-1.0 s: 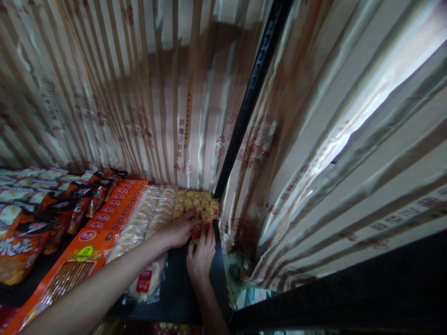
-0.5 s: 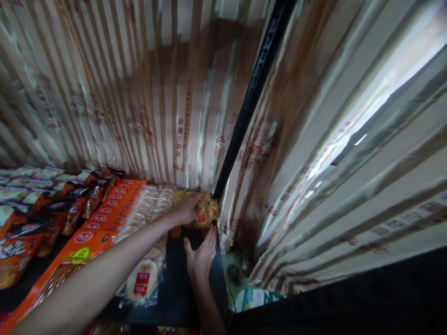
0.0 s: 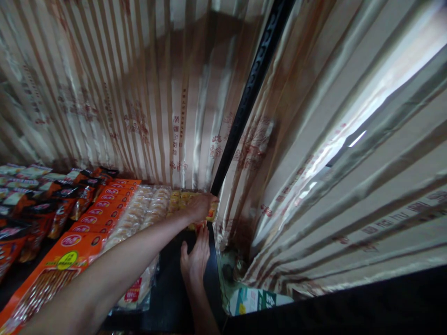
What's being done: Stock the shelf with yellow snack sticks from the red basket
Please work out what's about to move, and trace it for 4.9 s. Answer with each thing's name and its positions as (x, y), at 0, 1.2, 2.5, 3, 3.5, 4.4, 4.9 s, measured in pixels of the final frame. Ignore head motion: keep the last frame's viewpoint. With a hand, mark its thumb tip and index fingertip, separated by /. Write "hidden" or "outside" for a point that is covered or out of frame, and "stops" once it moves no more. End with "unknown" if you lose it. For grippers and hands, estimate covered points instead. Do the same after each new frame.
yellow snack packet with red label: (210, 211) (217, 209) (209, 214) (207, 216) (206, 213) (210, 230) (210, 230)
left hand: (210, 206)/(219, 202) (215, 207)/(223, 210) (213, 207)/(216, 211) (212, 209)/(214, 212) (208, 217)/(209, 223) (192, 227)/(200, 219) (196, 224)/(199, 223)

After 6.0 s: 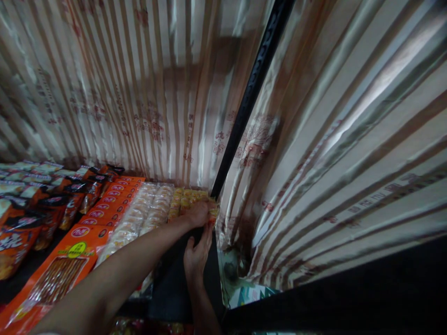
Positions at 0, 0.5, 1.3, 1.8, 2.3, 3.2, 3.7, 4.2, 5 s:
right hand: (195, 239)/(207, 224) (195, 238)/(208, 225) (194, 233)/(197, 222) (184, 240)/(184, 223) (181, 241)/(179, 224) (197, 241)/(206, 223) stops

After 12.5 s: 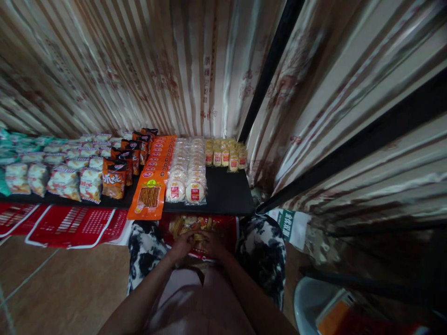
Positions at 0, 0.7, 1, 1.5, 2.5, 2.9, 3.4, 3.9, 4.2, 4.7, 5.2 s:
yellow snack packet with red label: hidden (202, 233) (203, 236) (204, 234) (209, 228) (210, 226) (215, 224) (218, 228) (220, 230) (221, 219) (222, 207)
left hand: (192, 242)/(198, 233) (202, 238)/(200, 230) (201, 239)/(202, 232) (198, 237)/(201, 232) (198, 230)/(205, 223) (201, 225)/(204, 224) (205, 223)/(208, 225) (203, 218)/(209, 232) (214, 232)/(215, 239) (217, 228)/(217, 229) (220, 216)/(218, 214)
right hand: (204, 244)/(195, 233) (210, 244)/(201, 226) (211, 241)/(204, 228) (216, 238)/(209, 226) (218, 236)/(215, 225) (220, 230)/(218, 226) (225, 226)/(225, 222) (227, 222)/(228, 217) (225, 220)/(225, 212) (224, 220)/(228, 207) (224, 215)/(223, 206)

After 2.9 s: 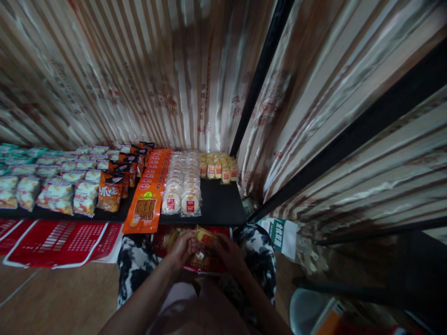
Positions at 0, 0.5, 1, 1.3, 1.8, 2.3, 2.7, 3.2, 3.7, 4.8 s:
yellow snack packet with red label: (205, 237) (210, 235) (212, 239) (214, 241) (214, 230) (215, 219) (217, 213) (218, 202) (219, 193) (218, 177)
left hand: (196, 236)/(199, 236) (200, 234)/(203, 236) (198, 230)/(204, 243) (208, 243)/(210, 249) (212, 239)/(212, 240) (214, 226)/(213, 225) (213, 221)/(213, 218) (214, 210)/(217, 205) (215, 199)/(217, 194) unknown
right hand: (214, 241)/(212, 237) (219, 237)/(219, 233) (221, 233)/(222, 227) (219, 230)/(219, 223) (218, 231)/(221, 218) (218, 226)/(217, 217) (221, 220)/(220, 212) (224, 209)/(223, 201) (222, 200)/(223, 190) (222, 191)/(222, 178)

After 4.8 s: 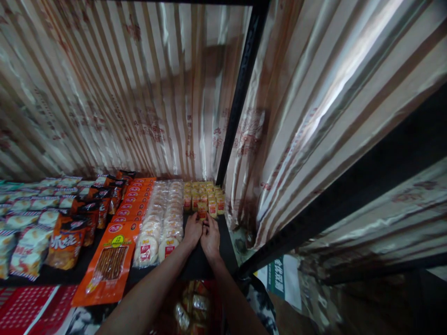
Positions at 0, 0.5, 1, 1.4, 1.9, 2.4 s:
right hand: (207, 228)/(206, 213) (206, 229)/(205, 214) (207, 230)/(205, 214) (204, 229)/(205, 215) (206, 228)/(205, 216) (202, 256)/(197, 245)

